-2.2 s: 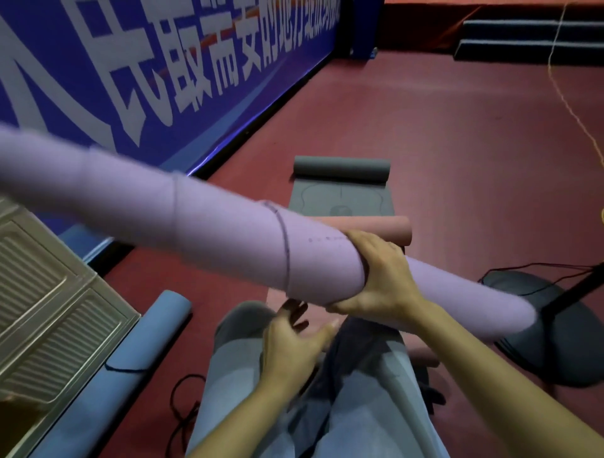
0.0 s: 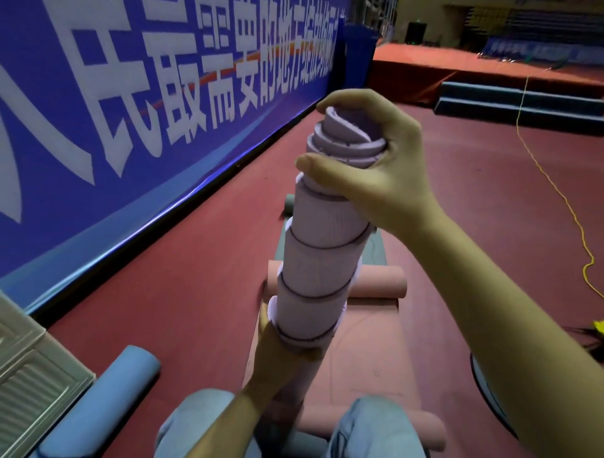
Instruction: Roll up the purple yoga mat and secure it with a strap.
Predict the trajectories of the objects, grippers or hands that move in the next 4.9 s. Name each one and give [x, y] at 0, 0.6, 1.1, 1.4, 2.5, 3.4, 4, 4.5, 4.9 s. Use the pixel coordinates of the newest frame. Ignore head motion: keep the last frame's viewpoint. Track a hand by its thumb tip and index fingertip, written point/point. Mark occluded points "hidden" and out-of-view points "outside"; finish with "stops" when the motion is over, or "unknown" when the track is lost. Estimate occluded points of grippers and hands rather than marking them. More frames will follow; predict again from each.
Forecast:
purple yoga mat: [316, 274] [316, 291] [304, 318] [319, 278] [307, 285] [294, 354] [280, 351] [295, 342] [299, 366]
left hand: [320, 355]/[291, 312] [281, 310]/[281, 332] [263, 325]/[266, 354] [267, 291]/[275, 320] [253, 280]/[245, 310] [266, 308]/[262, 335] [251, 312]/[252, 340] [265, 277]/[265, 302] [272, 293]/[263, 322]
right hand: [301, 154]/[327, 112] [313, 203]/[325, 176] [266, 280]/[281, 197] [304, 203]/[323, 123] [293, 231]/[310, 190] [280, 296]/[304, 278] [252, 318]/[290, 313] [299, 310]/[332, 290] [283, 345]/[319, 326]

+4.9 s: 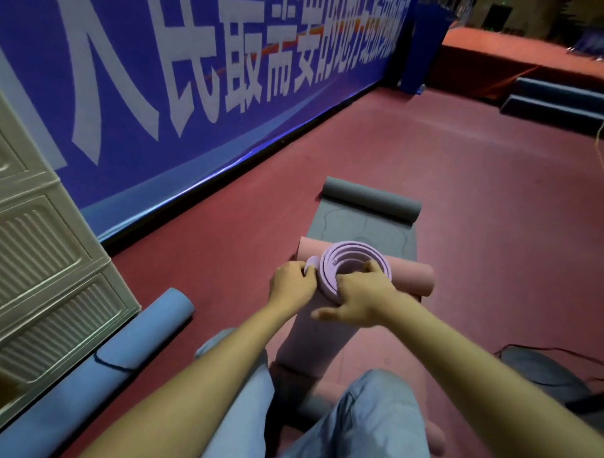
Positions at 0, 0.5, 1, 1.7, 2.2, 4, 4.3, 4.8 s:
purple yoga mat: [326, 326] [324, 322] [340, 317] [339, 321] [306, 293] [201, 265] [225, 262] [275, 323]
black elastic strap: hidden hidden hidden hidden hidden [137, 312] [194, 282] [250, 273]
left hand: [310, 259]/[299, 282] [292, 265]/[287, 290] [325, 267]/[315, 293] [306, 260]/[316, 279] [275, 273]/[281, 278] [139, 297]/[134, 316] [210, 278]/[198, 295] [242, 297]/[247, 284]
right hand: [315, 304]/[349, 295] [313, 306]/[344, 287] [327, 262]/[339, 277] [326, 293]/[355, 292] [302, 296]/[320, 275] [198, 338]/[185, 302] [212, 333]/[222, 313] [256, 306]/[267, 297]

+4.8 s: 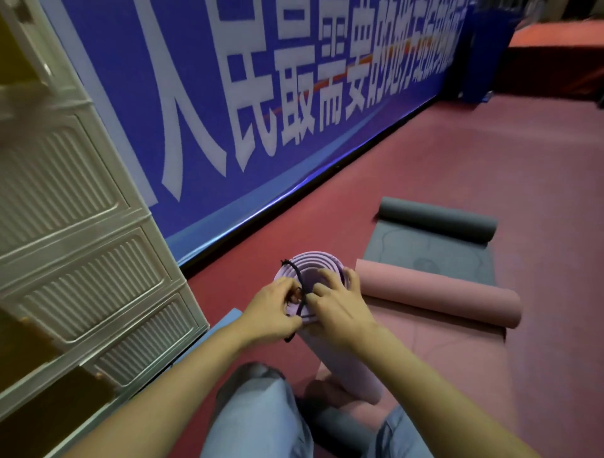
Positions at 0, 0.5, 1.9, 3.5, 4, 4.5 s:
purple yoga mat: [326, 345] [346, 358] [395, 342] [357, 332] [361, 310] [408, 302]
black elastic strap: [300, 293] [317, 302] [389, 296] [361, 285] [387, 343] [406, 323]
left hand: [292, 315]/[298, 303] [319, 332]/[318, 305] [365, 391]/[357, 364] [331, 277]/[330, 292] [323, 295]/[337, 296] [370, 291]/[373, 298]
right hand: [306, 325]/[318, 317] [318, 338]/[330, 305] [413, 294]/[414, 293] [387, 319]/[399, 326] [423, 328]/[424, 351] [449, 321]/[460, 330]

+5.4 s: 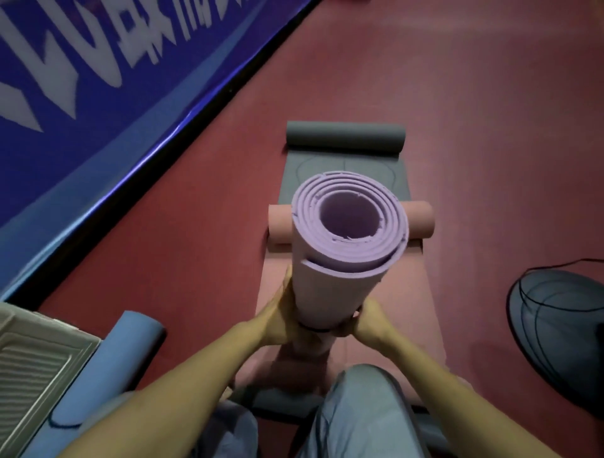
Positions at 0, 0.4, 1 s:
purple yoga mat: [335, 269] [278, 231] outside
left hand: [320, 341]/[305, 267] [262, 337]/[203, 249] outside
right hand: [340, 330]/[338, 306] [264, 339]/[268, 317] [273, 382]/[282, 364]

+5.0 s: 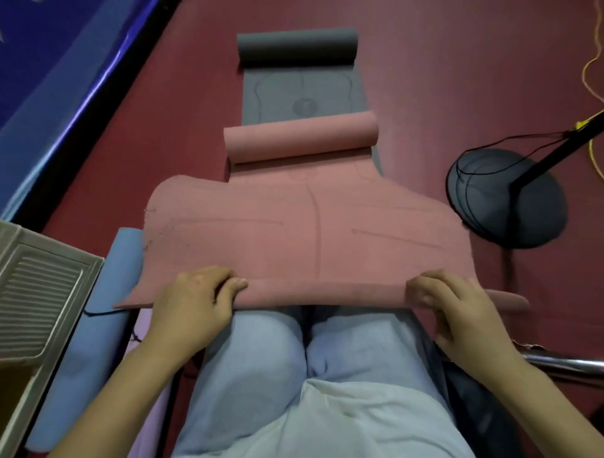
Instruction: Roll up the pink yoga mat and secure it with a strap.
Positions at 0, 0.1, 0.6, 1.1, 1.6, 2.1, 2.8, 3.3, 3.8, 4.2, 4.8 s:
pink yoga mat: [311, 222] [313, 220] [313, 232] [314, 228] [312, 221] [311, 228] [311, 226] [309, 219] [310, 237] stops
left hand: [238, 278]/[232, 290] [238, 277]/[230, 276] [240, 315]/[229, 312] [252, 314]/[235, 302] [236, 277]/[231, 286] [244, 290]/[227, 297] [257, 311]/[232, 298] [243, 268]/[232, 272] [247, 313]/[218, 319] [252, 302]/[231, 304] [260, 312]/[237, 302]
right hand: [447, 311]/[410, 286] [448, 300]/[420, 277] [388, 314]/[400, 309] [395, 308]/[388, 302] [392, 282]/[379, 290] [380, 294]/[384, 299] [379, 297]/[381, 292] [379, 265]/[380, 276] [381, 309]/[390, 311] [373, 338]/[397, 322] [380, 297]/[386, 304]

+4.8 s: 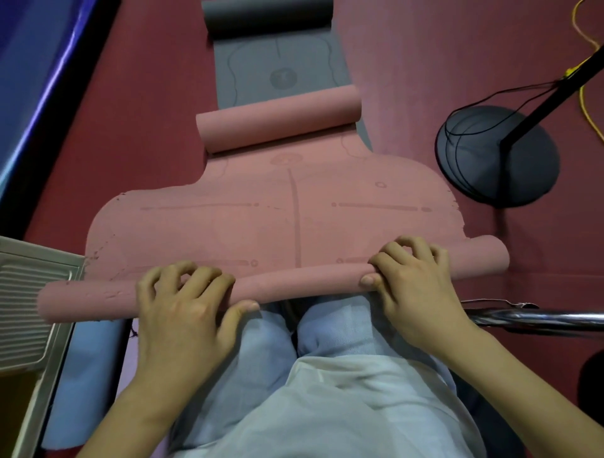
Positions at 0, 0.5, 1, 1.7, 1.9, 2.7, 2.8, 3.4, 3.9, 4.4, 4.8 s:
pink yoga mat: [293, 212] [295, 209] [296, 227] [303, 223] [296, 220] [296, 210] [295, 210] [297, 203] [296, 199] [295, 196] [294, 205]
left hand: [246, 299]/[222, 290] [244, 259]/[219, 287] [248, 303]/[223, 317] [269, 307]/[236, 297] [260, 309]/[230, 284] [254, 270]/[229, 282] [251, 271]/[228, 279] [234, 266]/[231, 259] [238, 280]/[236, 246] [252, 257]/[245, 227] [242, 267]/[239, 243]
right hand: [369, 271]/[377, 276] [361, 248]/[369, 253] [365, 309]/[385, 299] [369, 280]/[381, 273] [362, 263]/[370, 258] [349, 271]/[360, 247] [347, 268]/[356, 239] [346, 241]/[359, 234] [348, 226]/[354, 220] [330, 255]/[349, 223] [348, 264]/[353, 234]

